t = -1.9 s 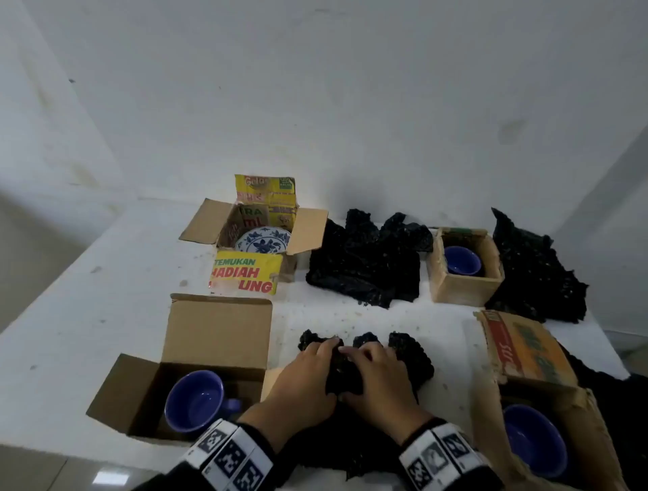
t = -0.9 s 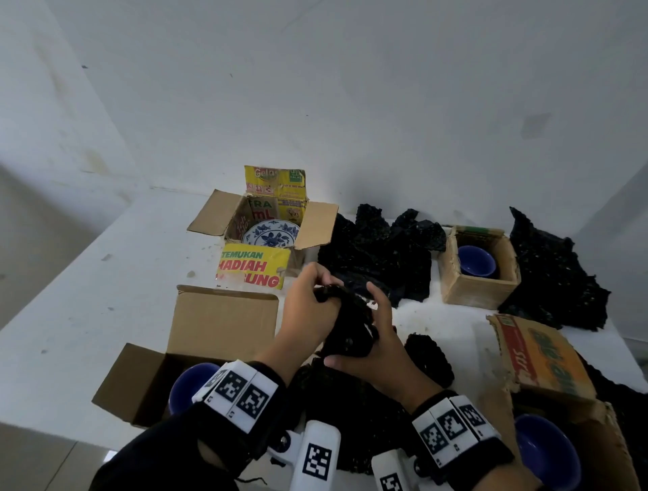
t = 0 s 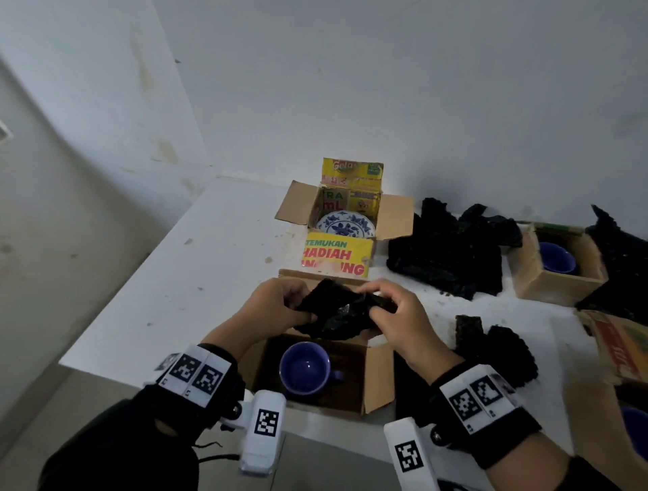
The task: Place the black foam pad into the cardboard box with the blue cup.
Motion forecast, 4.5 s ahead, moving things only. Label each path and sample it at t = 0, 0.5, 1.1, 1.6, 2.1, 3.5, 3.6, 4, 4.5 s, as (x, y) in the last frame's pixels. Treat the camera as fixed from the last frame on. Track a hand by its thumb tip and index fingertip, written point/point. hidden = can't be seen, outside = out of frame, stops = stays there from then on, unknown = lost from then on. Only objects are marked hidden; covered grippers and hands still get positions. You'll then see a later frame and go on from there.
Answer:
crumpled black foam scrap: (337, 310) (328, 342) (321, 341) hidden hidden hidden hidden hidden hidden
large black foam scrap: (498, 349) (498, 349) (498, 349) (498, 349) (498, 349) (458, 341) (460, 336) (463, 326) (426, 292)
left hand: (311, 319)/(300, 312) (287, 340)/(288, 312) (265, 339)/(273, 318) (254, 341)/(277, 319) (277, 328)/(283, 320) (505, 392)/(471, 359) (493, 383)/(469, 349) (467, 318)/(474, 308) (387, 284)/(410, 285)
right hand: (371, 311)/(354, 298) (353, 367)/(353, 365) (322, 359)/(322, 348) (308, 368)/(333, 356) (297, 373)/(325, 334) (487, 367)/(480, 364) (487, 360)/(484, 355) (494, 331)/(499, 319) (486, 284)/(468, 278)

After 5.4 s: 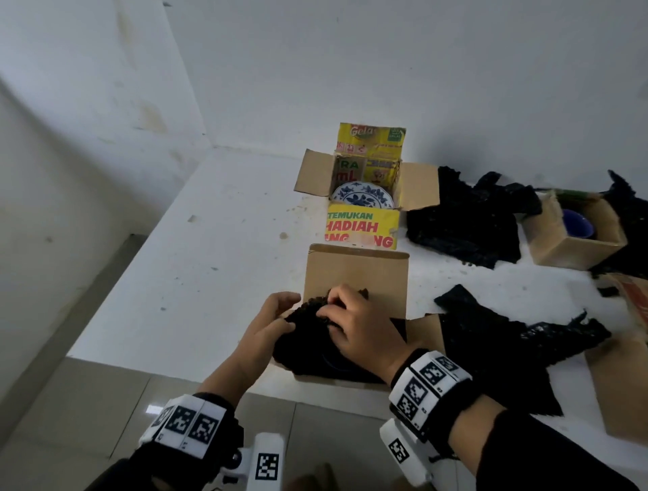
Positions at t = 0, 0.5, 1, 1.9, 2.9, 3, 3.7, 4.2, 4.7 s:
black foam strip: (562, 339) (562, 339) (562, 339) (562, 339) (562, 339) (562, 339) (576, 349) (565, 302) (426, 301)
left hand: (293, 328)/(304, 300) (292, 301)/(308, 302) (293, 310)/(312, 304) (291, 320)/(295, 302) (428, 310)/(434, 282) (464, 318)/(475, 295) (542, 370)/(535, 329) (526, 300)/(547, 299) (394, 300)/(409, 293)
right hand: (330, 321)/(322, 316) (304, 349)/(323, 354) (301, 352)/(308, 353) (303, 356)/(309, 339) (447, 320)/(428, 314) (485, 323)/(467, 310) (553, 339)/(539, 337) (572, 316)/(577, 294) (447, 304)/(429, 296)

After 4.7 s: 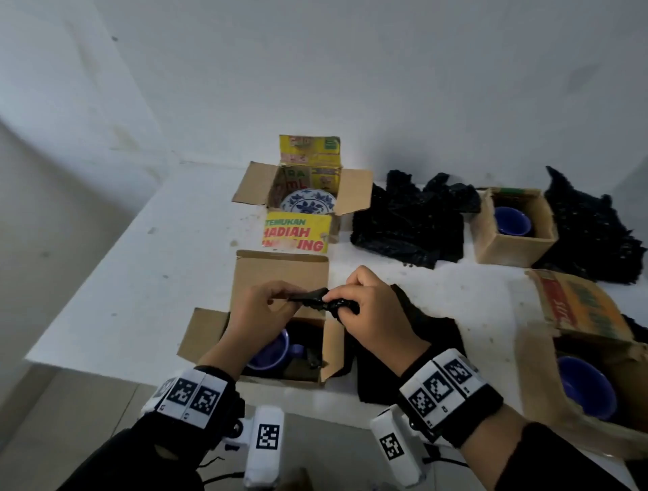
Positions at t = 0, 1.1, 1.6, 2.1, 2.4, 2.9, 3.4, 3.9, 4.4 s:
black foam strip: (322, 301) (288, 327) hidden hidden hidden hidden hidden hidden hidden
small black foam scrap: (402, 302) (402, 302) (402, 302) (402, 302) (402, 302) (402, 302) (396, 304) (417, 271) (341, 285)
right hand: (344, 303)/(325, 296) (269, 339)/(289, 332) (261, 360)/(287, 325) (264, 323)/(287, 340) (297, 318)/(303, 318) (413, 325)/(406, 297) (416, 329)/(409, 328) (423, 283)/(434, 247) (354, 278)/(340, 271)

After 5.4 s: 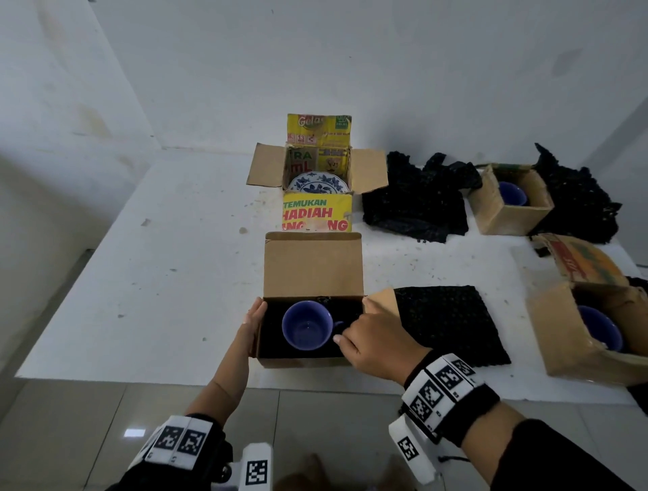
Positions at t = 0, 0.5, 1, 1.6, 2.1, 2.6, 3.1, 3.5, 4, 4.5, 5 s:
black foam wad: (393, 305) (393, 305) (393, 305) (393, 305) (393, 305) (381, 321) (431, 294) (442, 274) (390, 250) (314, 331) (280, 345)
left hand: (261, 308)/(269, 296) (260, 310)/(265, 295) (263, 313)/(258, 322) (296, 293)/(291, 272) (454, 310)/(456, 272) (405, 336)/(389, 297) (430, 295)/(436, 262) (436, 277)/(441, 247) (360, 257)/(354, 233) (258, 302)/(271, 289) (258, 314)/(271, 299)
right hand: (335, 333)/(358, 353) (325, 340)/(347, 359) (340, 334)/(324, 297) (377, 296)/(364, 289) (436, 323)/(419, 290) (433, 346)/(424, 330) (442, 306)/(433, 311) (443, 288)/(433, 262) (395, 255)/(397, 248) (318, 334)/(307, 319) (283, 352)/(281, 348)

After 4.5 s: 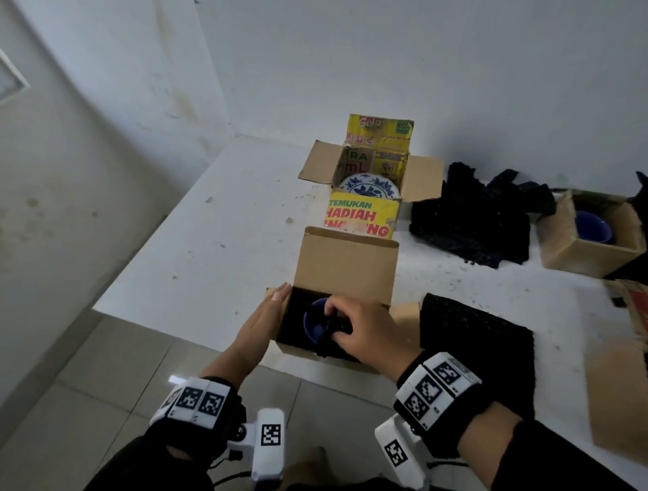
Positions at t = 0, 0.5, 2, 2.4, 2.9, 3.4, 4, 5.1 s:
black foam wad: (330, 329) (298, 335) (291, 312) (293, 316) (293, 317) (289, 317) (290, 317) hidden
left hand: (283, 290)/(299, 280) (282, 301)/(299, 290) stops
right hand: (334, 333)/(325, 317) (299, 342)/(299, 338) (290, 336)/(290, 332) (300, 331)/(305, 332) (310, 351)/(308, 347) (293, 328)/(294, 329) (302, 333)/(302, 330) (477, 331)/(462, 317)

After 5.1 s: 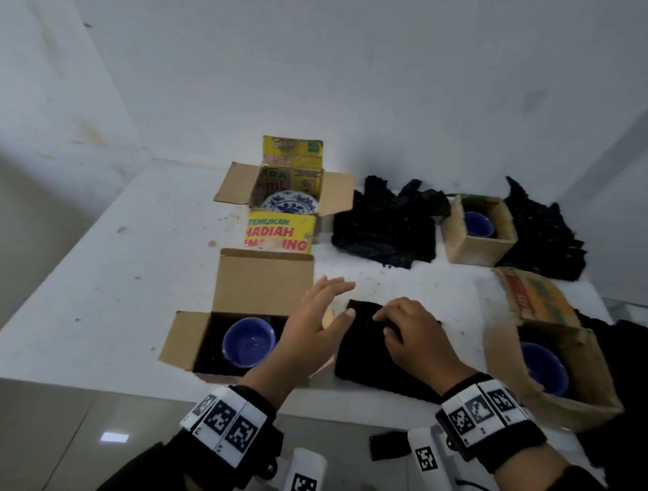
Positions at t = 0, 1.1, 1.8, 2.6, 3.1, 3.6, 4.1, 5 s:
black foam pad: (383, 351) (425, 330) (274, 334) (262, 338) (262, 341) (262, 334) (266, 335) (257, 339)
left hand: (353, 308)/(359, 282) (403, 323)/(383, 292) (223, 332)/(199, 302) (211, 318)/(209, 294) unknown
right hand: (388, 328)/(374, 318) (449, 318)/(447, 313) (311, 317)/(323, 299) (230, 357)/(229, 332) (224, 365)/(222, 335) (213, 356)/(232, 352) (229, 367)/(226, 363) (261, 360)/(227, 334)

